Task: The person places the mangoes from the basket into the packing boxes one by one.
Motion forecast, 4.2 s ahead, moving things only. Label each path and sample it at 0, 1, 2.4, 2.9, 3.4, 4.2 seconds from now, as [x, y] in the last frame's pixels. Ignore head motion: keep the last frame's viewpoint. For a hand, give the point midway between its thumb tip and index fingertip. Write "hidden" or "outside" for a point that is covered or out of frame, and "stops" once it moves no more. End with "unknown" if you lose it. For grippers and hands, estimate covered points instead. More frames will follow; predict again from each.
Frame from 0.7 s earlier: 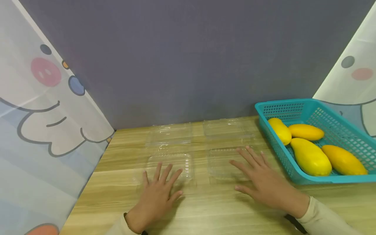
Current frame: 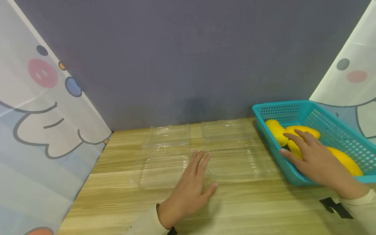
left hand: [214, 171] [207, 162] [204, 162] [204, 161] [207, 164] [205, 164]
right hand: [287, 145] [302, 157] [313, 154] [315, 158] [313, 158] unknown

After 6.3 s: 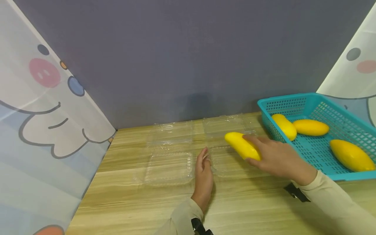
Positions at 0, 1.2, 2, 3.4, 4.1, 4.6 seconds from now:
large yellow mango: [244, 147] [235, 153] [228, 156] stops
right hand: [247, 150] [238, 156] [229, 154] [229, 151] [258, 139] [293, 129]

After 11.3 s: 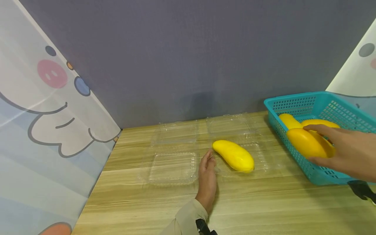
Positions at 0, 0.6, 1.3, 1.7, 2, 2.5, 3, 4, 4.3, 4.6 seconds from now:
orange-yellow mango: [310, 144] [289, 145] [272, 147] [262, 150] [260, 150] [258, 152] stops
right hand: [314, 144] [290, 146] [273, 149] [265, 151] [261, 150] [258, 152] stops

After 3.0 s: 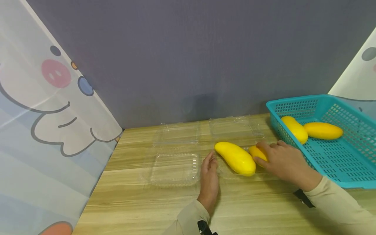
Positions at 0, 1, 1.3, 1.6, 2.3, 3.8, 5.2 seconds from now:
large yellow mango: [236, 159] [236, 159] [236, 159] [236, 159] [236, 159] [237, 166] [240, 185]
orange-yellow mango: [260, 155] [259, 157] [259, 156] [258, 155] [261, 155] [266, 164] [270, 182]
clear plastic clamshell box: [239, 147] [239, 147] [239, 147] [239, 147] [239, 147] [241, 153] [242, 168]
right hand: [259, 154] [262, 156] [262, 156] [261, 156] [266, 148] [277, 151] [281, 171]

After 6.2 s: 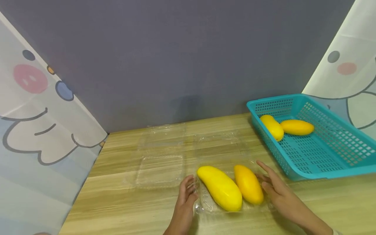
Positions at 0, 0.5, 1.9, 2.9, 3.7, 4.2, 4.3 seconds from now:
clear plastic clamshell box: [226, 170] [225, 168] [226, 164] [225, 156] [225, 158] [226, 161] [227, 162]
left hand: [196, 187] [195, 176] [199, 159] [196, 156] [196, 157] [196, 162] [196, 164]
right hand: [263, 173] [259, 164] [256, 146] [256, 142] [255, 127] [260, 126] [261, 130]

